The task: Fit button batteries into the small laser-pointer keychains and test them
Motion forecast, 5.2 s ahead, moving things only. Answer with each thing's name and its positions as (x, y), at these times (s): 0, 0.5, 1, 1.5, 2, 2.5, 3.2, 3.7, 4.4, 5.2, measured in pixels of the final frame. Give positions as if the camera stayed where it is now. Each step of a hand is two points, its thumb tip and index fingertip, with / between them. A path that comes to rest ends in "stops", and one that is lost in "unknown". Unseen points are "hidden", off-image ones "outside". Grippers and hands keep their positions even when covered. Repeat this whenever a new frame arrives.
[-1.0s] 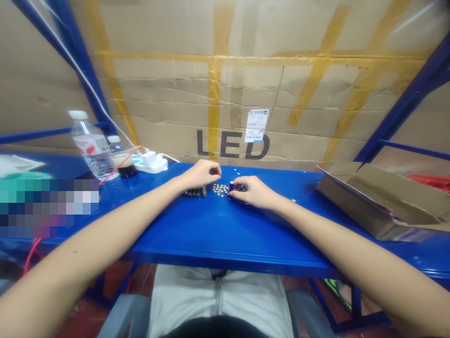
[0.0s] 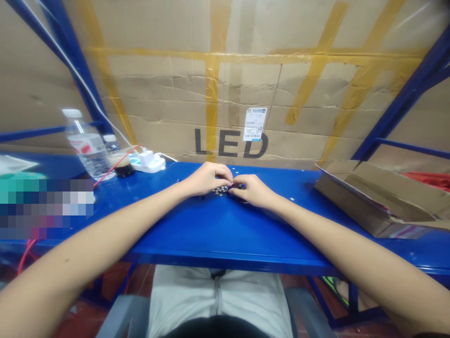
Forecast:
blue laser pointer barrel: (232, 185) (232, 181) (234, 174) (229, 169) (229, 169) (233, 171) (234, 175) (231, 177) (233, 179) (234, 173)
left hand: (231, 183)/(232, 186) (214, 180)/(218, 182) (235, 182)/(234, 178) (229, 178)/(232, 174) (231, 174)/(231, 172) (233, 172)/(235, 173) (235, 172)/(232, 182) (236, 179)/(235, 182) (235, 180)/(237, 182) (236, 175)/(236, 179)
right hand: (231, 190)/(228, 191) (231, 186)/(232, 189) (237, 178)/(236, 185) (241, 179)/(233, 179) (242, 171)/(241, 174) (241, 170)/(241, 173) (240, 176)/(238, 180) (238, 179)/(245, 188) (238, 182)/(244, 185) (237, 175)/(243, 183)

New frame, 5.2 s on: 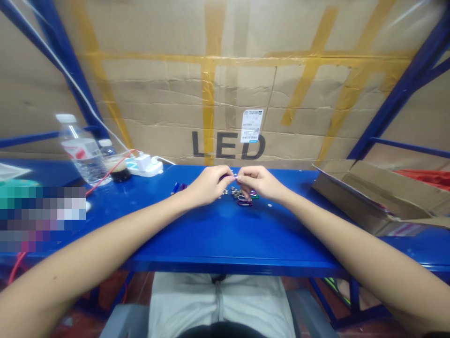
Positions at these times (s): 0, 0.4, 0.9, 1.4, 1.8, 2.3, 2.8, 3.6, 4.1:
blue laser pointer barrel: (232, 176) (234, 176) (232, 172) (215, 168) (219, 170) (217, 171) (222, 174) (226, 179) (226, 175)
keychain end cap with carabiner: hidden hidden hidden (258, 189) (257, 183) (234, 173) (231, 177) (232, 181) (233, 175)
left hand: (235, 177)/(234, 181) (235, 179)/(235, 181) (234, 174)/(235, 175) (223, 169)/(226, 167) (225, 172)/(229, 172) (217, 171)/(221, 170) (221, 172)/(225, 174) (226, 175)/(227, 179) (222, 172)/(225, 174)
right hand: (235, 178)/(242, 186) (236, 179)/(243, 184) (238, 170)/(240, 179) (261, 191)/(260, 190) (261, 185)/(260, 190) (238, 173)/(233, 174) (233, 179)/(227, 181) (235, 180)/(233, 185) (237, 173)/(233, 176)

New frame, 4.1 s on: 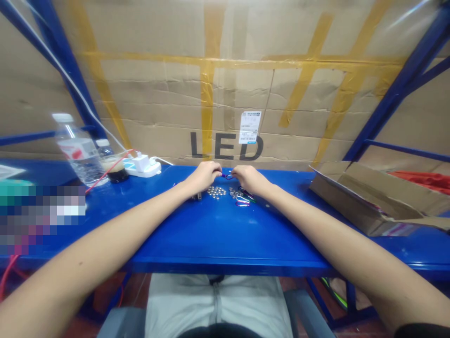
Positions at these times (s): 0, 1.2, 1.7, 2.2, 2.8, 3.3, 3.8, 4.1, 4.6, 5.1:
blue laser pointer barrel: (224, 176) (225, 174) (223, 178) (247, 153) (225, 177) stops
keychain end cap with carabiner: (231, 176) (232, 178) (240, 173) (248, 168) hidden hidden hidden hidden hidden hidden
left hand: (220, 172)/(223, 174) (223, 156)/(227, 168) (199, 143)/(224, 158) (197, 140)/(221, 148) (206, 148)/(226, 157) (202, 144)/(226, 157) stops
right hand: (235, 174)/(231, 177) (231, 180)/(229, 182) (228, 182)/(229, 188) (247, 154)/(243, 158) (228, 178)/(228, 187) (227, 182)/(224, 188) stops

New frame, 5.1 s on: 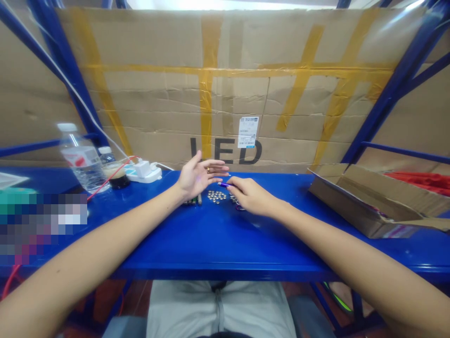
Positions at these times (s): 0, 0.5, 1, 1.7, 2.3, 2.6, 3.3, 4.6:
blue laser pointer barrel: (224, 185) (224, 186) (224, 187) (226, 184) (229, 183) (229, 182) (232, 179) (223, 183)
left hand: (201, 149)/(225, 163) (200, 148)/(224, 163) (201, 148)/(224, 163) (200, 148)/(224, 162) (200, 148)/(224, 162) (200, 148)/(224, 163) (201, 150)/(224, 164) (219, 186)/(219, 184)
right hand: (228, 186)/(226, 191) (228, 188)/(227, 193) (228, 189)/(227, 194) (231, 187)/(229, 192) (233, 185)/(233, 191) (233, 185)/(232, 190) (234, 182)/(235, 189) (230, 185)/(225, 182)

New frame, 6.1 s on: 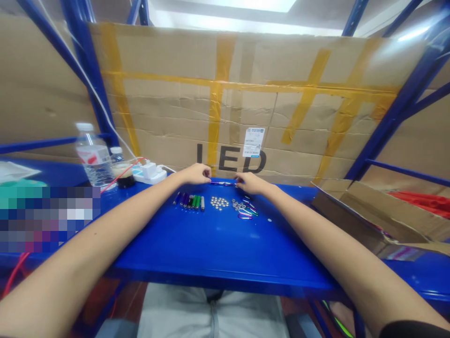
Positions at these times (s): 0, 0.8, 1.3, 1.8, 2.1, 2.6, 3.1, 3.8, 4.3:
silver laser pointer barrel: hidden (227, 182) (233, 185) (234, 190) (233, 190) (230, 188) (231, 187) (231, 185) (230, 182)
left hand: (209, 182)/(210, 180) (227, 193)/(232, 177) (212, 192)/(219, 196) (211, 196)/(214, 199) (212, 198)/(215, 200) (224, 188)/(225, 188) (229, 189)/(230, 188) stops
right hand: (237, 184)/(233, 181) (230, 185)/(228, 187) (234, 188)/(233, 185) (235, 193)/(234, 192) (234, 194)/(232, 193) (234, 192)/(227, 191) (232, 190)/(227, 190) (233, 187)/(227, 187) (237, 182)/(226, 183)

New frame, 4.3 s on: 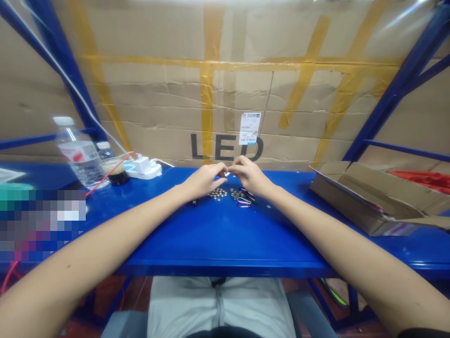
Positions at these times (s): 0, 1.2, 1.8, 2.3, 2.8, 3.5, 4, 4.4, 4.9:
right hand: (235, 171)/(224, 173) (231, 176)/(229, 174) (236, 173)/(231, 173) (237, 171)/(232, 173) (237, 173)/(231, 174) (237, 172)/(229, 174) (238, 166)/(232, 170) stops

